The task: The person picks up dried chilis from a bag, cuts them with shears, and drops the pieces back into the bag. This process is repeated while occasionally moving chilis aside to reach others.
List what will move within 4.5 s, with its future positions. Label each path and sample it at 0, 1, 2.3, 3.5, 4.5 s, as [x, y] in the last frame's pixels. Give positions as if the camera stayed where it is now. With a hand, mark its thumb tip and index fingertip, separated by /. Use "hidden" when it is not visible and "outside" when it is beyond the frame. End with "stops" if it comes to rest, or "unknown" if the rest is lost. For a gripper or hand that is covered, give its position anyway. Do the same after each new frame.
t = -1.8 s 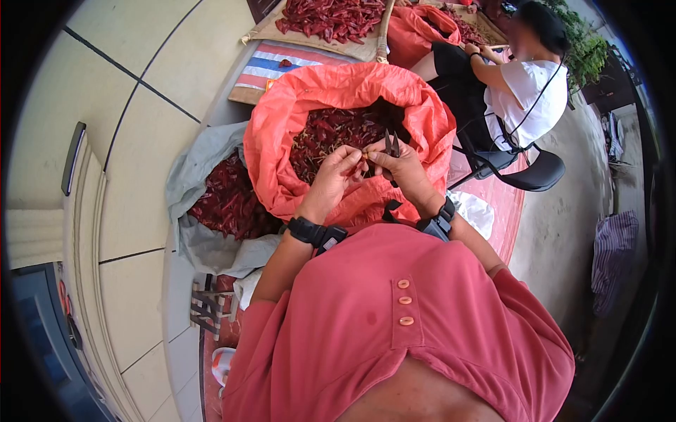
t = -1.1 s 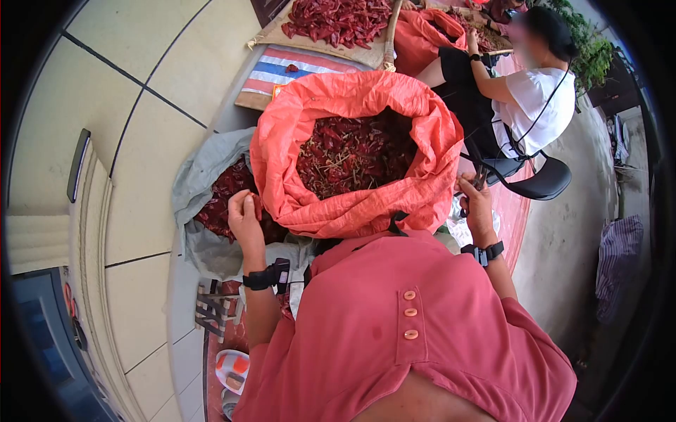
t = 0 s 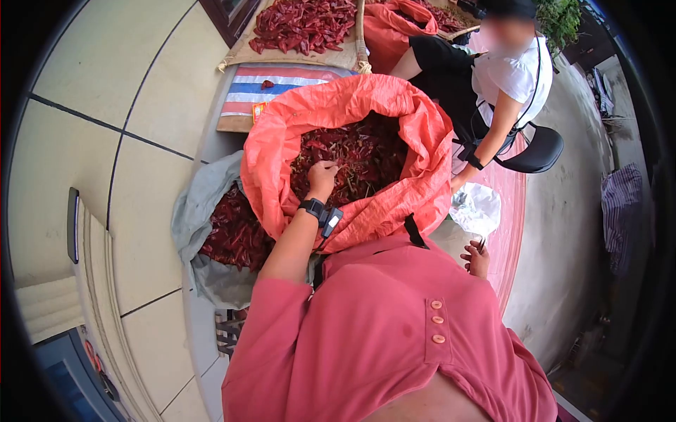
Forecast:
small metal shears: [480, 247] [383, 178] [450, 214] [460, 235] [401, 181]
dried red chili: [336, 166] [353, 184] [431, 228] hidden hidden
left hand: [335, 166]/[333, 165] [360, 187]/[357, 185] [428, 229]/[433, 229] [367, 179]/[373, 175] [326, 177]/[332, 175]
right hand: [472, 247]/[472, 242] [361, 183]/[362, 179] [444, 203]/[440, 208] [450, 238]/[449, 234] [389, 191]/[387, 190]

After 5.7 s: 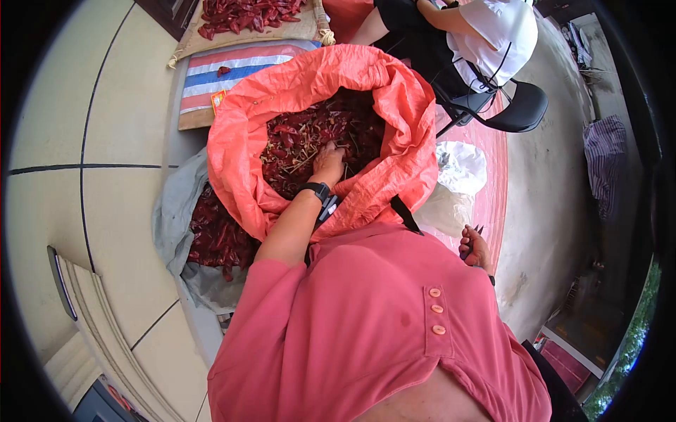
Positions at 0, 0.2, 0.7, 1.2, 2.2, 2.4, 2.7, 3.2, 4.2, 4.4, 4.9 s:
small metal shears: [473, 238] [513, 243] [403, 147] [423, 154] [435, 184] [401, 155] [319, 150] [376, 127] [337, 182] [342, 191] [375, 170]
dried red chili: hidden [310, 144] [316, 157] hidden hidden hidden hidden hidden hidden hidden hidden
dried red chili: hidden hidden hidden hidden [291, 149] [293, 156] [301, 171] [302, 191] [309, 195] [319, 195] [334, 208]
left hand: [341, 160]/[342, 153] [319, 144]/[318, 138] [304, 157]/[308, 146] [201, 261]/[190, 259] [302, 155]/[287, 138] [303, 165]/[286, 141] [318, 183]/[297, 154] [298, 192]/[287, 175] [313, 197]/[315, 174] [327, 196]/[323, 188] [337, 216]/[344, 197]
right hand: [469, 227]/[466, 226] [512, 227]/[510, 228] [384, 166]/[380, 155] [408, 161]/[406, 161] [422, 187]/[418, 185] [386, 169]/[384, 161] [308, 178]/[297, 162] [352, 127]/[348, 128] [319, 191]/[316, 185] [322, 195]/[321, 190] [350, 176]/[348, 178]

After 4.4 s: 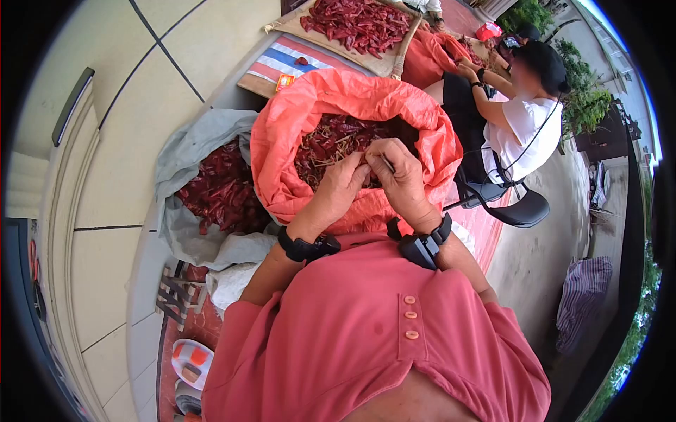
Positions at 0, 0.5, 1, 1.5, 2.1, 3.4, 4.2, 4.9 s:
small metal shears: [387, 164] [420, 155] [447, 223] [440, 201] [405, 192] [396, 189] [399, 198] [396, 189]
dried red chili: [364, 161] [371, 176] [368, 179] [384, 182] [376, 186] stops
left hand: [368, 167]/[366, 162] [373, 181]/[382, 173] [365, 182]/[369, 179] [381, 185]/[381, 180] [375, 190]/[372, 183] [377, 189]/[375, 186] [377, 185]/[378, 183] [377, 189]/[379, 182]
right hand: [370, 159]/[372, 155] [402, 150]/[398, 154] [438, 224]/[441, 224] [441, 203]/[434, 200] [398, 200]/[398, 192] [390, 193]/[393, 196] [399, 180]/[395, 203] [388, 193]/[389, 190]

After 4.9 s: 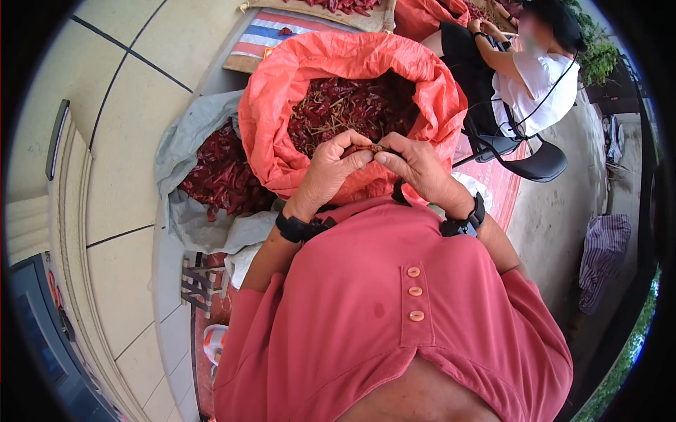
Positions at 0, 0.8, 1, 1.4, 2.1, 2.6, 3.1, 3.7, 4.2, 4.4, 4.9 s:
small metal shears: [389, 152] [386, 160] [381, 161] [373, 159] [418, 162] [435, 180] [421, 133] [398, 129] [401, 130] [387, 143] [385, 150]
dried red chili: hidden hidden hidden hidden hidden hidden [350, 112] [366, 129] [353, 134] [359, 142] [359, 150]
left hand: [369, 154]/[371, 146] [361, 163]/[361, 159] [364, 164]/[363, 160] [362, 163]/[362, 158] [245, 158]/[243, 150] [343, 140]/[335, 139] [341, 115]/[340, 107] [364, 132]/[362, 118] [354, 136]/[356, 123] [356, 145]/[361, 134] [356, 154]/[360, 150]
right hand: [379, 157]/[382, 153] [379, 165]/[379, 160] [372, 172]/[378, 163] [369, 167]/[379, 164] [417, 136]/[407, 149] [437, 154]/[425, 163] [397, 134]/[400, 130] [372, 138]/[371, 132] [396, 143]/[395, 126] [387, 160]/[386, 137] [383, 164]/[383, 143]

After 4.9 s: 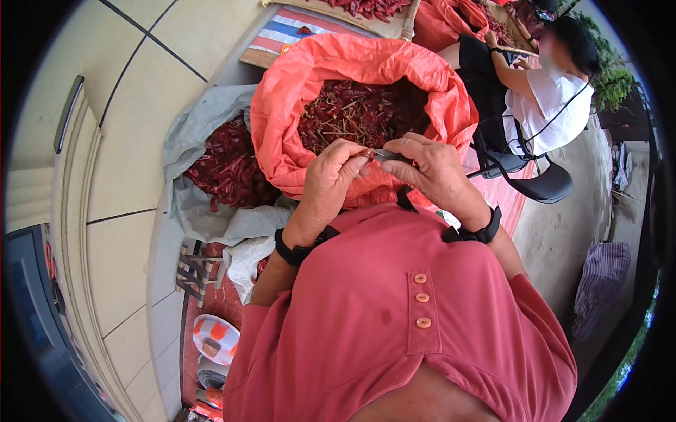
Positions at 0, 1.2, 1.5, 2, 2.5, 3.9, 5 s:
small metal shears: [391, 156] [396, 144] [404, 147] [418, 150] [431, 154] [389, 145] [473, 199]
dried red chili: [365, 154] [242, 160] hidden hidden hidden hidden hidden
dried red chili: hidden hidden hidden hidden [357, 103] [372, 150] hidden
left hand: [362, 158]/[366, 154] [242, 157]/[242, 149] [229, 163]/[217, 148] [354, 107]/[356, 98] [357, 112]/[351, 98] [382, 149]/[384, 158] [247, 149]/[240, 134]
right hand: [387, 170]/[390, 149] [392, 147]/[392, 145] [389, 147]/[390, 137] [398, 179]/[400, 173] [419, 154]/[416, 150] [377, 143]/[378, 144] [465, 199]/[466, 197]

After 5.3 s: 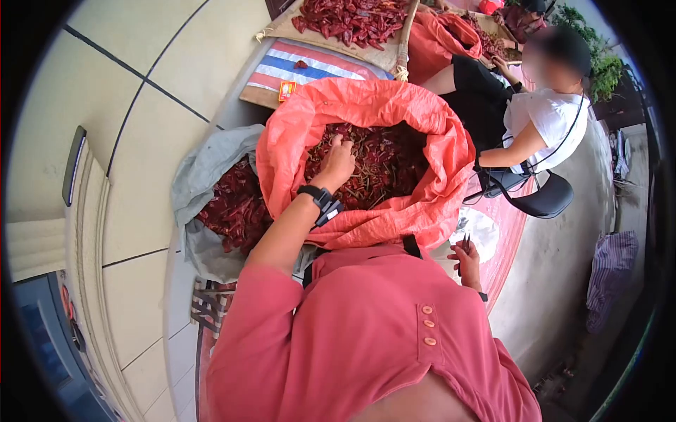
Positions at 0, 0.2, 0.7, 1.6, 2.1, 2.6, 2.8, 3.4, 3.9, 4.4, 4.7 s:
small metal shears: [466, 246] [470, 262] [479, 212] [393, 218] [398, 209] [468, 208] [480, 227] [468, 265] [476, 273] [430, 177] [395, 180]
dried red chili: hidden hidden [353, 148] [375, 214] [371, 227] [276, 228] hidden hidden hidden hidden hidden
left hand: [351, 154]/[350, 144] [348, 138]/[341, 125] [354, 151]/[353, 141] [381, 211]/[384, 211] [376, 232]/[380, 227] [284, 229]/[285, 219] [237, 237]/[229, 229] [346, 165]/[341, 149] [361, 176]/[352, 168] [353, 161]/[353, 159] [345, 174]/[347, 168]
right hand: [458, 247]/[458, 244] [461, 262]/[462, 259] [463, 217]/[464, 212] [382, 210]/[379, 206] [381, 211]/[379, 222] [453, 208]/[455, 215] [468, 226]/[470, 230] [463, 260]/[457, 260] [474, 269]/[468, 268] [411, 189]/[412, 179] [372, 196]/[371, 182]

